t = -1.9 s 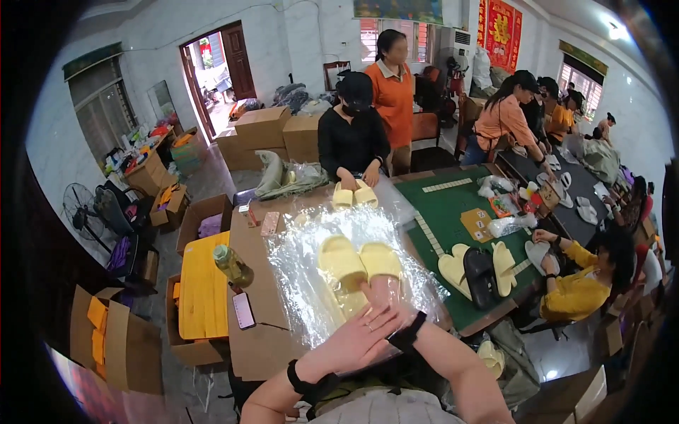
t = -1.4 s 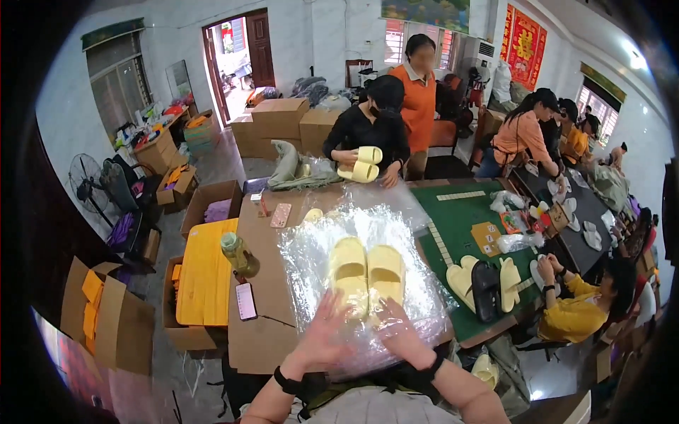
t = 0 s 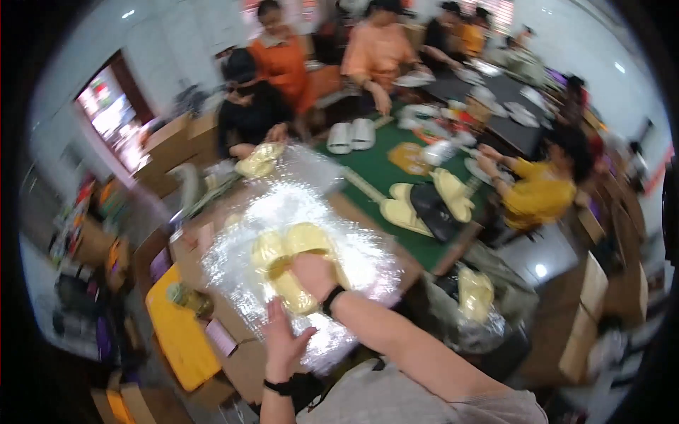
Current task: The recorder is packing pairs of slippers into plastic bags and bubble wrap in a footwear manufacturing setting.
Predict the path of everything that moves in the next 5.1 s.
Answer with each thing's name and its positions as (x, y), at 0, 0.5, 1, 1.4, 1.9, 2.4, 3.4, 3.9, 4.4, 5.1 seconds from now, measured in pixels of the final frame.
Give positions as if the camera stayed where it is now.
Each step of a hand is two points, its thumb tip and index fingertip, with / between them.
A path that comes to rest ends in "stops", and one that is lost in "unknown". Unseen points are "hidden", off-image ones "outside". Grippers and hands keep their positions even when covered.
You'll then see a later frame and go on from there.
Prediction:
pair of yellow slippers: (293, 263) (405, 250) (469, 291) (466, 283) stops
pair of yellow slippers: (453, 194) (453, 194) (453, 194) (453, 194) (453, 191) (359, 210) (277, 296) (292, 268) (360, 231) (408, 278)
clear plastic bag: (295, 267) (407, 253) (469, 294) (467, 284) stops
left hand: (310, 334)/(270, 306) (304, 333)/(277, 307) (305, 336)/(274, 313) (303, 339)/(278, 314) (310, 335)/(281, 315) (311, 329)/(293, 302) (316, 332)/(305, 311) (316, 332)/(302, 307) (317, 331)/(304, 305) (328, 318)/(326, 302)
right hand: (283, 272)/(293, 273) (400, 265)/(404, 267) (474, 299)/(480, 303) (470, 252)/(474, 251) (457, 192)/(455, 188) (382, 204)/(375, 193) (290, 286)/(294, 281) (304, 263)/(310, 261) (366, 226)/(375, 228) (424, 280)/(421, 268)

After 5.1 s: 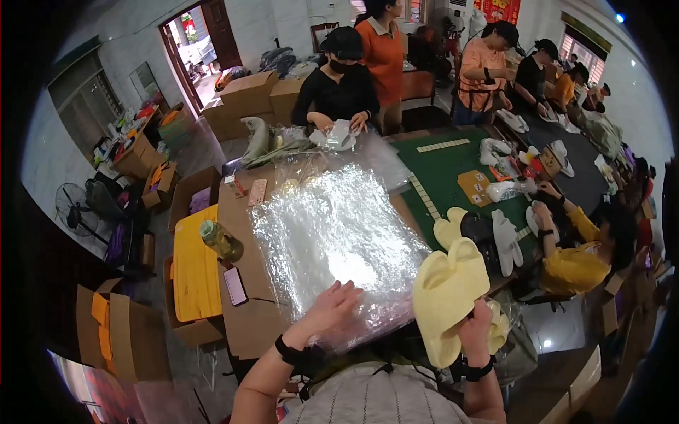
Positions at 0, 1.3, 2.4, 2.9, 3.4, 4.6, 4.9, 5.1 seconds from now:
pair of yellow slippers: (451, 297) (363, 280) (345, 239) (345, 239) (345, 239) (338, 241) (350, 235) (359, 236)
clear plastic bag: (339, 246) (339, 250) (345, 245) (346, 248) (349, 249) (336, 246) (348, 240) (358, 241)
left hand: (355, 305)/(359, 290) (368, 310)/(378, 284) (323, 316)/(317, 318) (307, 306)/(308, 305) (325, 307)/(306, 289) (343, 320)/(336, 290) (339, 318)/(326, 286) (336, 319)/(322, 284)
right hand: (458, 306)/(460, 293) (377, 294)/(381, 288) (420, 268)/(424, 260) (422, 261)/(421, 255) (413, 279)/(419, 269) (344, 240)/(351, 238) (347, 232)/(348, 231) (353, 230)/(356, 228)

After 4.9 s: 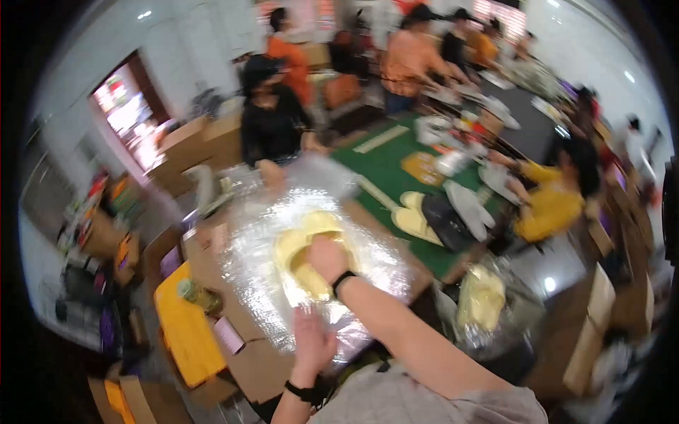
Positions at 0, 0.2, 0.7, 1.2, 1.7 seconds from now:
pair of yellow slippers: (314, 252) (324, 251) (495, 267) (470, 298) (467, 297)
clear plastic bag: (314, 258) (324, 256) (494, 273) (469, 302) (467, 302)
left hand: (333, 334)/(310, 307) (331, 335)/(306, 306) (326, 340)/(303, 311) (322, 344)/(299, 318) (328, 346)/(303, 319)
right hand: (312, 251)/(313, 250) (317, 247)/(320, 245) (489, 272)/(493, 274) (467, 296)/(467, 295) (474, 258)/(476, 254)

